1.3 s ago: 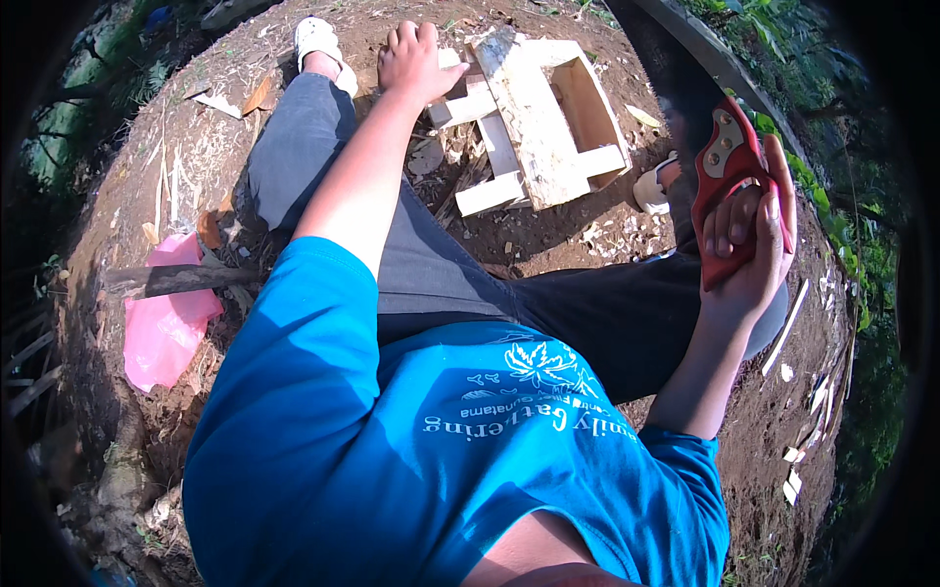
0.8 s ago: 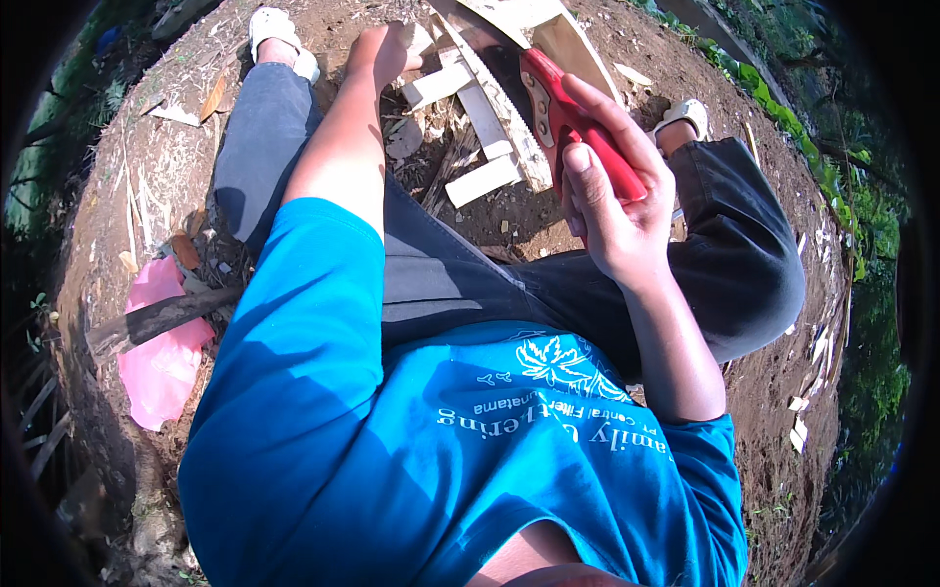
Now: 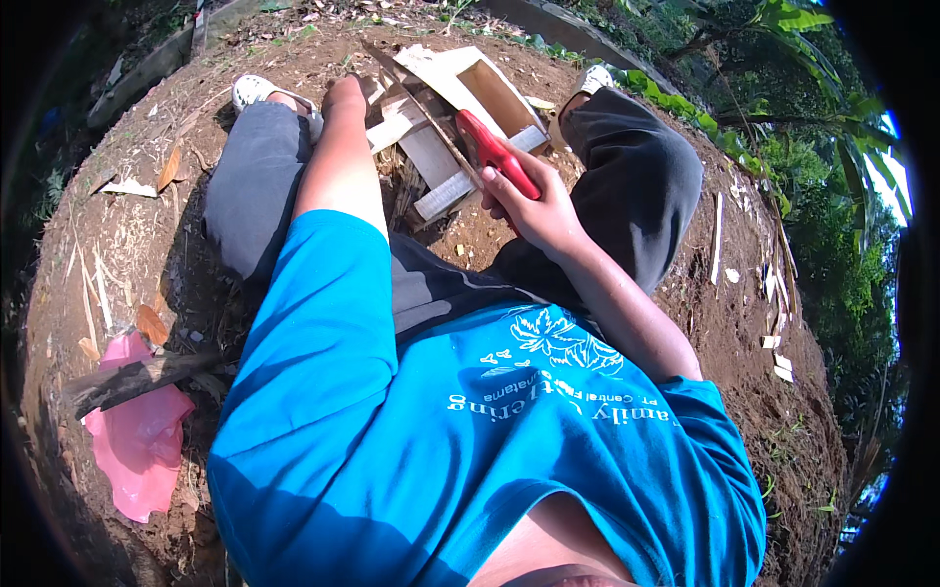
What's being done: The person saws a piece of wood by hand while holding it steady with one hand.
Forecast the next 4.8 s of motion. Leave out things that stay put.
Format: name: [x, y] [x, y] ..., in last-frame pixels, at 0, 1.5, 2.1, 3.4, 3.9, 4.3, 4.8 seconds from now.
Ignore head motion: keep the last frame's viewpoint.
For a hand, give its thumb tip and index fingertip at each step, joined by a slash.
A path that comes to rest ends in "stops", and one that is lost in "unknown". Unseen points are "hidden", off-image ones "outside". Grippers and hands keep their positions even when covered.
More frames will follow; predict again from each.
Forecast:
hand saw with red handle: [455, 120] [475, 96] [440, 78] [441, 73] [433, 84] [446, 119] [430, 91]
wooden plank frame: [445, 132] [419, 147] [427, 120] [427, 149] [427, 151] [452, 132] [424, 157]
small wood block: [373, 91] [350, 96] [356, 94] hidden hidden hidden hidden
left hand: [353, 100]/[353, 90] [341, 73]/[328, 88] [346, 73]/[334, 89] [355, 65]/[348, 77] stops
right hand: [486, 172]/[486, 147] [495, 150]/[494, 118] [451, 115]/[455, 92] [453, 102]/[456, 76] [452, 109]/[445, 83] [465, 165]/[461, 135] [426, 101]/[421, 84]

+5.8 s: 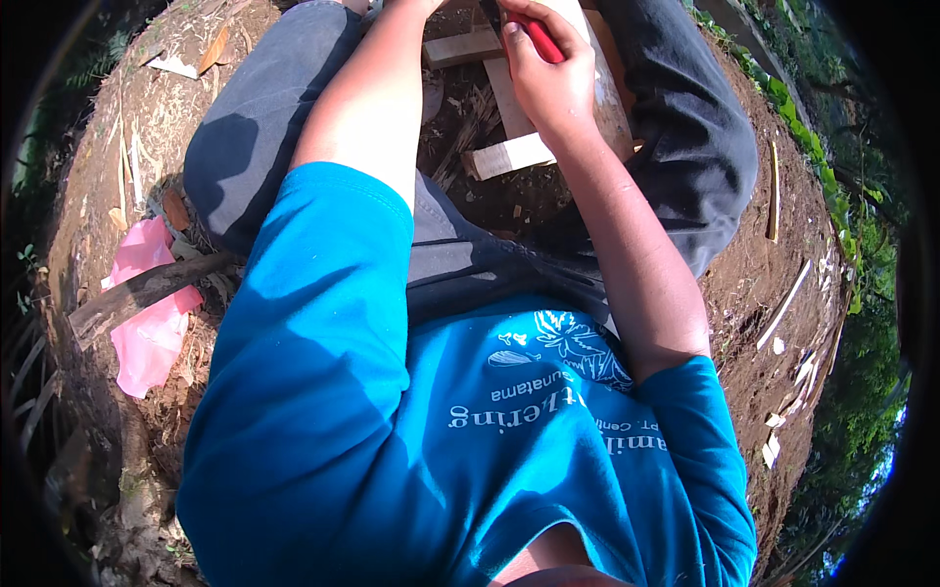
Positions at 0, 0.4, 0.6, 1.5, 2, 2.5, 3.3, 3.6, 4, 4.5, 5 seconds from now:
hand saw with red handle: [521, 21] [518, 17] [525, 20] [514, 11] [527, 8] [563, 41] [525, 54] [567, 81] outside [554, 65] [519, 46]
wooden plank frame: [514, 91] [561, 81] [516, 89] [558, 70] [517, 81] [532, 80] [547, 57] [540, 64] [565, 61] [527, 76] [525, 67]
right hand: [506, 27]/[504, 7] [513, 55]/[514, 33] [513, 18]/outside [520, 60]/[516, 38] [520, 30]/[523, 18] [578, 78]/[572, 54] [531, 122]/[529, 97] [578, 134]/[577, 103] [497, 25]/[496, 9] [575, 114]/[571, 95] [534, 108]/[530, 89]

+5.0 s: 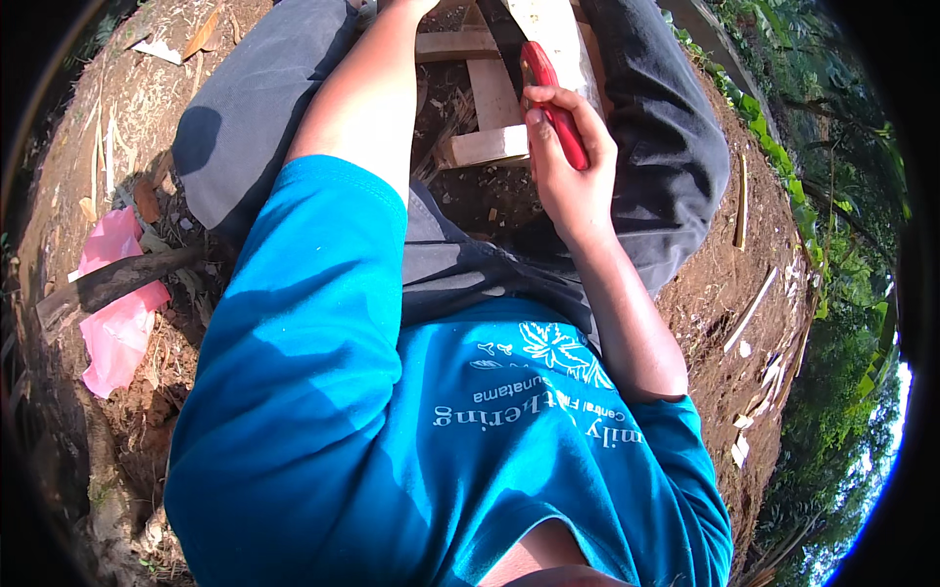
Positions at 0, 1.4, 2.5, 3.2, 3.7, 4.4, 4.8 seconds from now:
hand saw with red handle: [529, 53] [527, 10] [547, 70] [663, 33] [827, 264] [748, 295] [729, 316]
wooden plank frame: [521, 76] [508, 72] [539, 59] stops
right hand: [535, 112]/[533, 94] [520, 41]/[518, 26] [527, 142]/[524, 121] [701, 85]/[697, 53] [823, 321]/[834, 304] [772, 315]/[776, 303] [755, 341]/[758, 329]

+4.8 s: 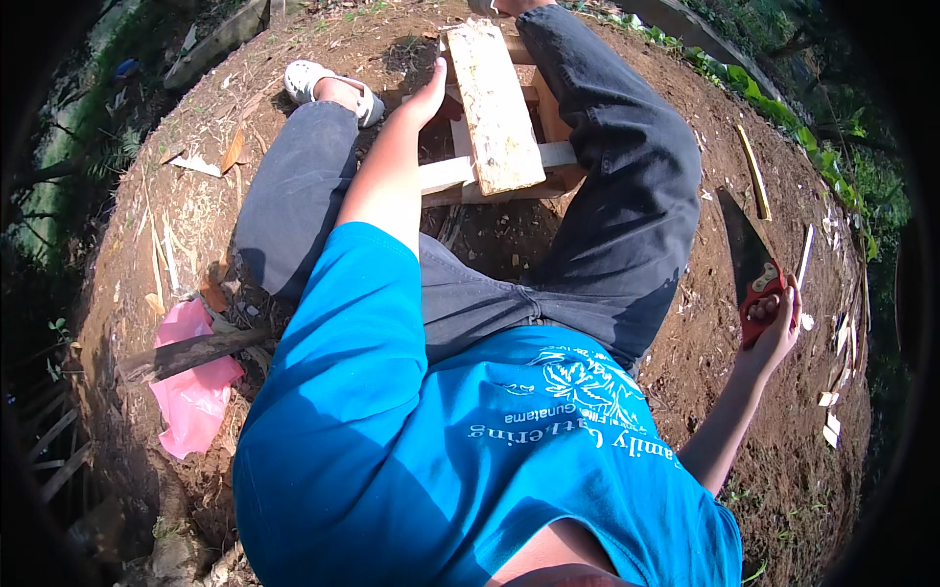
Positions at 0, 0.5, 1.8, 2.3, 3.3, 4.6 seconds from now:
hand saw with red handle: [755, 270] [756, 234] [793, 218] [554, 130] [511, 143] [512, 133]
wooden plank frame: [493, 114] [493, 114] [496, 102] [457, 81] [464, 81] [477, 90]
left hand: [428, 52]/[422, 72] [429, 65]/[415, 96] [462, 160]/[455, 138] [449, 142]/[435, 129] [447, 145]/[432, 133] [449, 144]/[428, 130]
right hand: [787, 283]/[788, 268] [792, 255]/[793, 240] [827, 370]/[854, 292] [560, 223]/[583, 150] [531, 212]/[537, 170] [524, 208]/[534, 156]

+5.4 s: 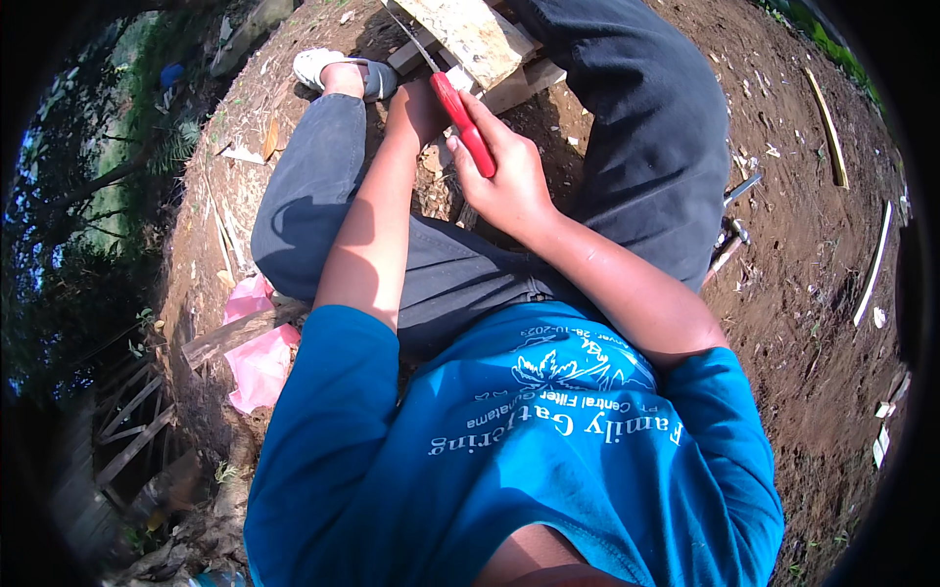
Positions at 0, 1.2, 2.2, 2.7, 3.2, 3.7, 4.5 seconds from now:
hand saw with red handle: [438, 79] [451, 75] [480, 81] [451, 77] [498, 138] [513, 148] [524, 160]
wooden plank frame: [473, 44] [471, 48] [460, 105] [476, 81] [489, 83] [491, 97] [488, 98]
left hand: [457, 97]/[451, 95] [426, 113]/[412, 85] [451, 154]/[430, 125] [461, 106]/[447, 92] [457, 103]/[446, 96] stops
right hand: [455, 143]/[463, 94] [466, 136]/[473, 87] [487, 116]/[493, 77] [469, 118]/[475, 74] [531, 212]/[537, 156] [542, 217]/[549, 160] [554, 234]/[559, 175]

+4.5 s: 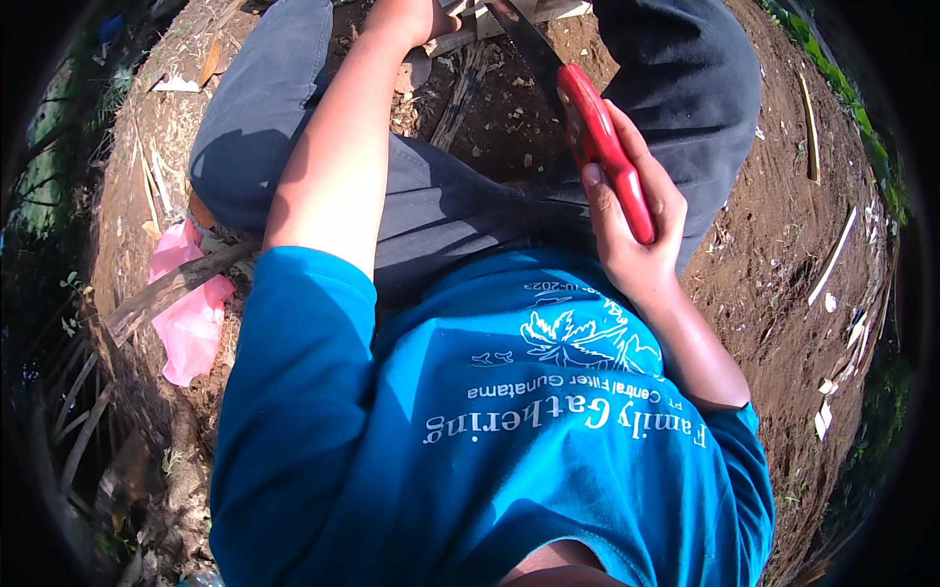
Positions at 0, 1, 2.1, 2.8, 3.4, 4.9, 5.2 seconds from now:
hand saw with red handle: [566, 79] [559, 53] [534, 7] [553, 0] [594, 101] [599, 104] [530, 26]
wooden plank frame: [488, 18] outside [473, 21] [478, 9] [481, 5] [485, 23] [484, 23]
left hand: [451, 16]/[432, 13] [440, 28]/[416, 14] [450, 22]/[437, 18] [439, 23]/[425, 14] [441, 22]/[422, 15] [430, 15]/[424, 15] [446, 7]/[445, 14]
right hand: [589, 168]/[604, 104] [579, 152]/[592, 90] [525, 19]/outside [588, 34]/[586, 5] [629, 187]/[642, 120] [629, 190]/[638, 129] [527, 43]/outside

